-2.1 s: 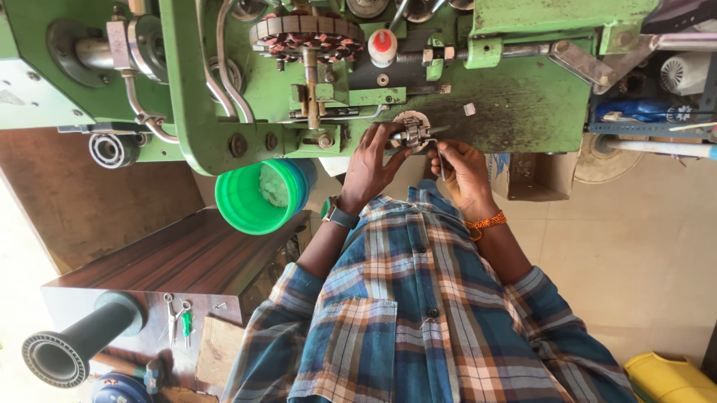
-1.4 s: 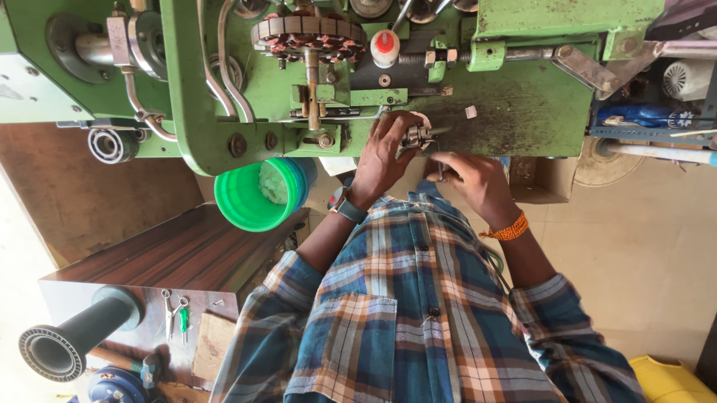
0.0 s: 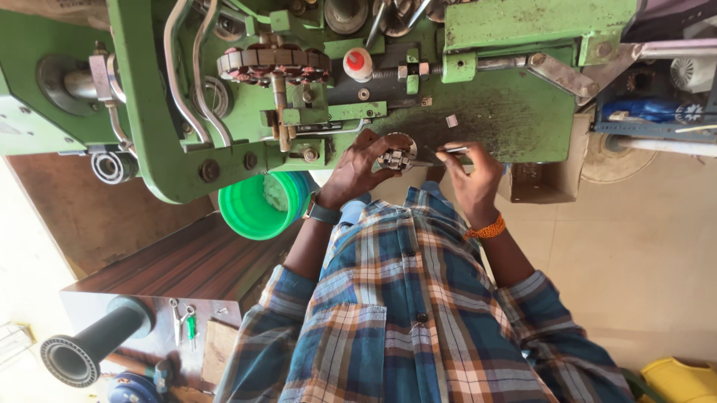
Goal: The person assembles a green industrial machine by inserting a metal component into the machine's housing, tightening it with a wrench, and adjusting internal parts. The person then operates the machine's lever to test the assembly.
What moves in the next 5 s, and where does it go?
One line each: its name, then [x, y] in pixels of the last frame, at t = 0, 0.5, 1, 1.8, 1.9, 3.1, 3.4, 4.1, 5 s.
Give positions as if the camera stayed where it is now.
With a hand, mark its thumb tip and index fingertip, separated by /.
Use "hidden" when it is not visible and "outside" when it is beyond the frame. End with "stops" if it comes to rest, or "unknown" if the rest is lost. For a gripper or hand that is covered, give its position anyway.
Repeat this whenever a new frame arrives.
round steel winding die: [395, 154] [398, 158] [401, 156] [416, 159] [414, 155] [368, 76] outside [232, 1] [135, 68]
L-shaped hex key: [451, 150] [434, 158] [431, 150] hidden hidden hidden [465, 118] stops
left hand: [398, 177]/[406, 141] [400, 179]/[406, 142] [405, 176]/[407, 142] [423, 179]/[422, 149] [417, 177]/[419, 145] [362, 195]/[367, 185] [260, 221]/[287, 222] [267, 143]/[285, 155] [237, 124]/[253, 132]
right hand: [441, 153]/[452, 146] [426, 158]/[432, 151] [426, 151]/[428, 145] [447, 121]/[454, 128] [456, 122]/[456, 126] [382, 81]/[376, 54] [70, 64]/outside [257, 18]/outside [141, 63]/outside

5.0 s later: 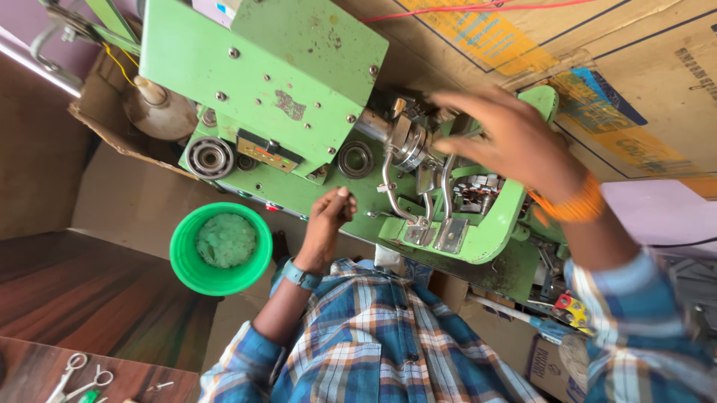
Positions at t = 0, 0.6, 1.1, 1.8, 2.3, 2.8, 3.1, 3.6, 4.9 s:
copper-wound stator on shaft: [479, 193] [479, 193] [479, 193] [505, 189] [478, 185] [473, 195] stops
left hand: [346, 190]/[353, 202] [384, 170]/[359, 132] [363, 162]/[344, 137] [421, 182]/[420, 167] [428, 188]/[431, 177] [373, 211]/[381, 197] [387, 190]/[388, 175] [388, 201]/[378, 183] [348, 173]/[345, 164]
right hand: [443, 156]/[446, 101] [551, 189]/[544, 186] [516, 203]/[513, 188] [488, 203]/[491, 170] [470, 193]/[483, 172] [540, 280]/[539, 272] [593, 271]/[591, 275] [577, 292]/[570, 288] unknown

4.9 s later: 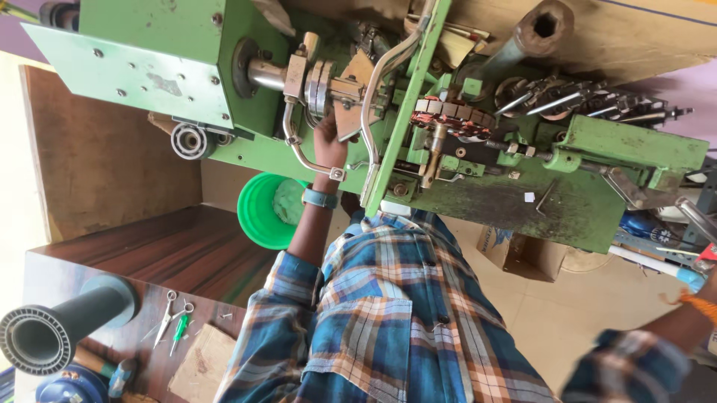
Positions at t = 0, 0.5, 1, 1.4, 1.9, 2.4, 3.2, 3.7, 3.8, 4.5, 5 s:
copper-wound stator on shaft: [451, 116] [451, 116] [451, 116] [434, 95] [475, 87] [474, 108] [458, 93] [432, 104] [430, 96] stops
left hand: [352, 120]/[350, 111] [324, 125]/[331, 125] [373, 109]/[376, 82] [420, 86]/[413, 62] [441, 102]/[435, 73] [445, 125]/[442, 102] [435, 112]/[441, 103] [412, 124]/[422, 119] [406, 127]/[414, 124] [429, 91]/[424, 68] [306, 147]/[310, 145]

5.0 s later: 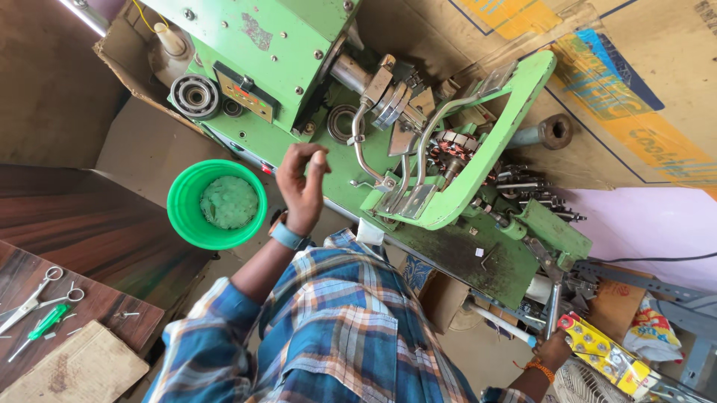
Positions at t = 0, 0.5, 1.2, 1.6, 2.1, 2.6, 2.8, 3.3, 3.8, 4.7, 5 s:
copper-wound stator on shaft: [462, 154] [462, 154] [462, 154] [462, 154] [456, 145] [454, 144] [454, 142] [452, 141] [452, 144] [451, 141] [442, 142]
steel lever handle: [553, 311] [549, 303] [529, 300] hidden hidden hidden hidden hidden hidden hidden hidden
curved steel flyer arm: [356, 137] [356, 137] [351, 138] [353, 139] [353, 139] [352, 139] [351, 139] [350, 139] [350, 139] [370, 83] [366, 82]
left hand: [324, 153]/[325, 153] [389, 196]/[393, 172] [381, 194]/[401, 168] [391, 208]/[402, 193] [404, 196]/[408, 184] [390, 206]/[399, 197] [391, 209]/[393, 198] [394, 198]/[400, 186] [396, 191]/[395, 180] [383, 158]/[392, 140] [382, 145]/[390, 113]
right hand: [568, 319]/[546, 324] [546, 311]/[543, 318] [540, 308]/[513, 307] [551, 232]/[552, 227] [439, 166]/[435, 147] [442, 169]/[431, 145] [443, 167]/[433, 141] [451, 141]/[451, 120] [453, 122]/[449, 117] [453, 134]/[446, 117] [448, 130]/[442, 119]

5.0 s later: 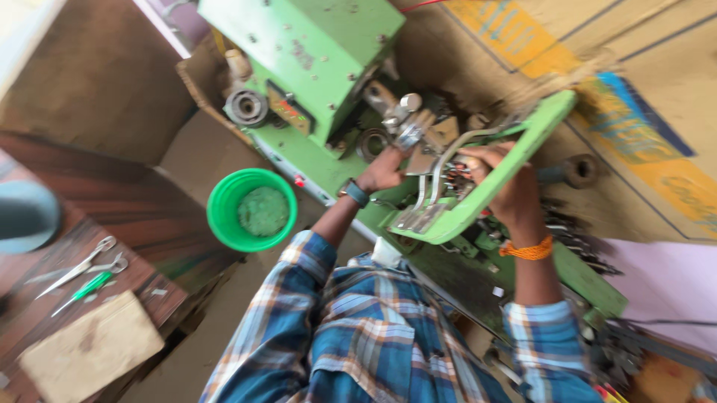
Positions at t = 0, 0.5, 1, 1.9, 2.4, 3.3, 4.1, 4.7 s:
curved steel flyer arm: [400, 112] [410, 117] [427, 125] stops
left hand: [410, 172]/[421, 143] [438, 93]/[431, 76] [292, 196]/[298, 197] [315, 209]/[312, 204] [311, 259]/[311, 249] [326, 256]/[326, 249] [333, 253]/[334, 247] [332, 255]/[332, 250]
right hand: [470, 160]/[466, 150] [467, 159]/[464, 152] [471, 160]/[470, 154] [457, 164]/[456, 153] [465, 169]/[453, 157] [492, 161]/[477, 162] [482, 220]/[495, 201] [452, 209]/[452, 190]

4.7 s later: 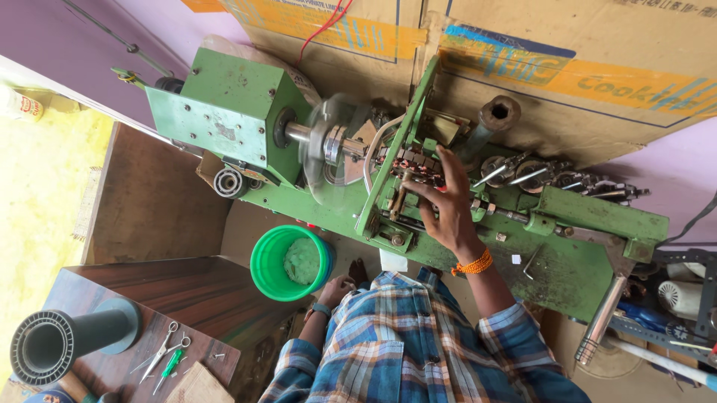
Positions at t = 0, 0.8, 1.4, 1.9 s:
left hand: [358, 279]/[360, 275] [359, 275]/[360, 270] [364, 269]/[364, 264] [361, 265]/[359, 270]
right hand: [423, 196]/[411, 179] [466, 200]/[466, 185] [418, 192]/[438, 158] [414, 180]/[435, 164]

